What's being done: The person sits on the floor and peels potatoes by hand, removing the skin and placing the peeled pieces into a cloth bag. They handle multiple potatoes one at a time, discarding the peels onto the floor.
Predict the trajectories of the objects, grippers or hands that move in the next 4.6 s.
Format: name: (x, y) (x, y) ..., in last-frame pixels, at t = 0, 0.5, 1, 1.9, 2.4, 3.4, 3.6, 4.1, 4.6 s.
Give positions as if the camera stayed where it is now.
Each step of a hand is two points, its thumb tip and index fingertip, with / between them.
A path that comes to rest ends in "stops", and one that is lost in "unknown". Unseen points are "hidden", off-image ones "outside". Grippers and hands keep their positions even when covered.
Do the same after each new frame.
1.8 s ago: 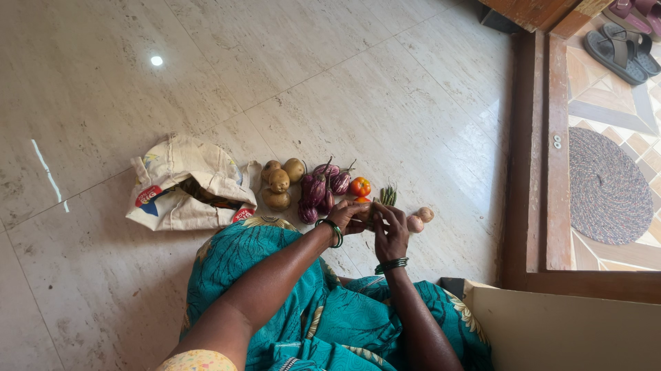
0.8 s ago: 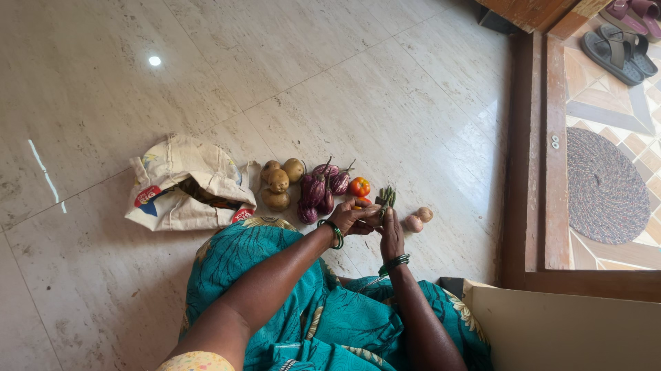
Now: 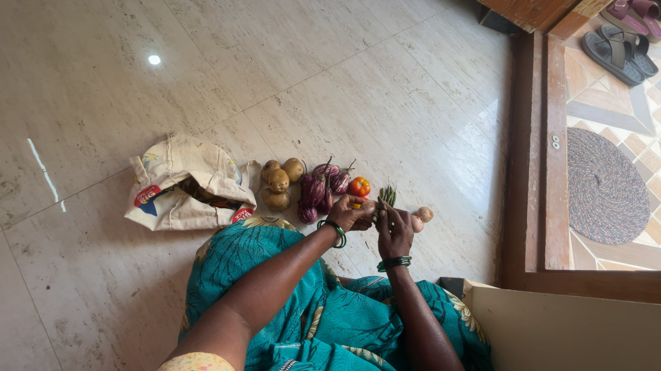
small pinkish-brown potato: (369, 211) (376, 223) (370, 215) (378, 230) (368, 220) (369, 210) (368, 208) (363, 202) (363, 200)
small dark checked cloth: (380, 211) (385, 217) (380, 213) (386, 219) (378, 219) (379, 209) (378, 205) (375, 197) (377, 196)
left hand: (371, 207)/(363, 201) (379, 219)/(376, 211) (373, 212)/(369, 204) (382, 230)/(379, 218) (371, 212)/(369, 208) (369, 205)/(367, 201) (367, 203)/(368, 201) (362, 196)/(364, 193) (362, 196)/(362, 193)

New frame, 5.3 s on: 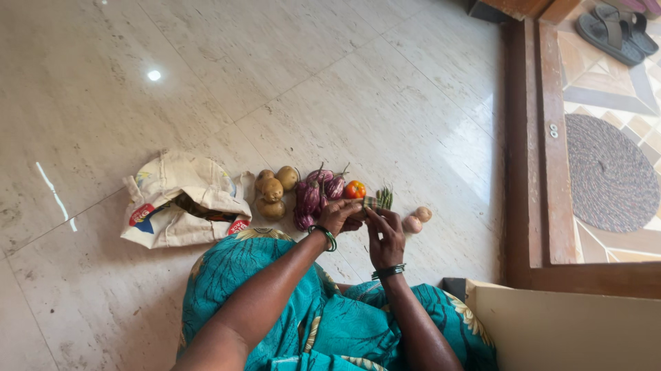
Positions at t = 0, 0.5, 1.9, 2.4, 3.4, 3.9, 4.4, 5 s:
small pinkish-brown potato: (358, 209) (359, 222) (366, 224) (368, 229) (368, 222) (364, 212) (368, 215) (367, 217)
small dark checked cloth: (370, 203) (367, 220) (376, 220) stops
left hand: (358, 204)/(361, 204) (361, 215)/(353, 212) (369, 218)/(366, 215) (373, 225)/(369, 218) (370, 217)/(368, 214) (365, 207)/(359, 206) (366, 213)/(367, 209) (368, 215)/(369, 209)
right hand: (370, 221)/(370, 209) (368, 228)/(369, 219) (378, 222)/(379, 216) (380, 222)/(381, 218) (382, 219)/(382, 218) (371, 222)/(376, 219) (382, 219)/(381, 208) (380, 217)/(377, 204)

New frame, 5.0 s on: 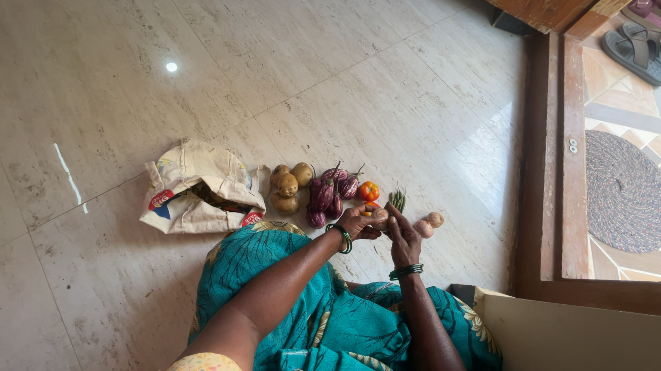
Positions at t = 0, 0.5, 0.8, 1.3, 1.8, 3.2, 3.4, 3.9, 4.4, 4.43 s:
left hand: (381, 217)/(381, 210) (383, 226)/(383, 215) (379, 219)/(375, 209) (379, 217)/(376, 215) (376, 216)/(373, 216) (367, 208)/(368, 211) (372, 217)/(370, 220) (377, 215)/(371, 215) stops

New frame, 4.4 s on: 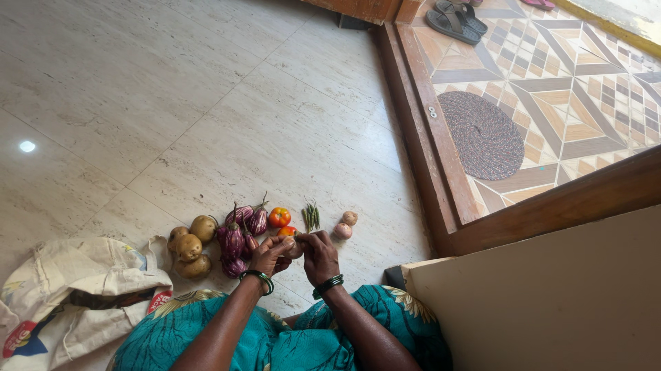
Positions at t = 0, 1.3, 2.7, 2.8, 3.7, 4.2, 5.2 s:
left hand: (289, 240)/(287, 239) (290, 246)/(288, 245) (289, 243)/(285, 243) (288, 238)/(286, 237) (294, 235)/(295, 231) (291, 235)/(293, 231) (289, 230)/(288, 225)

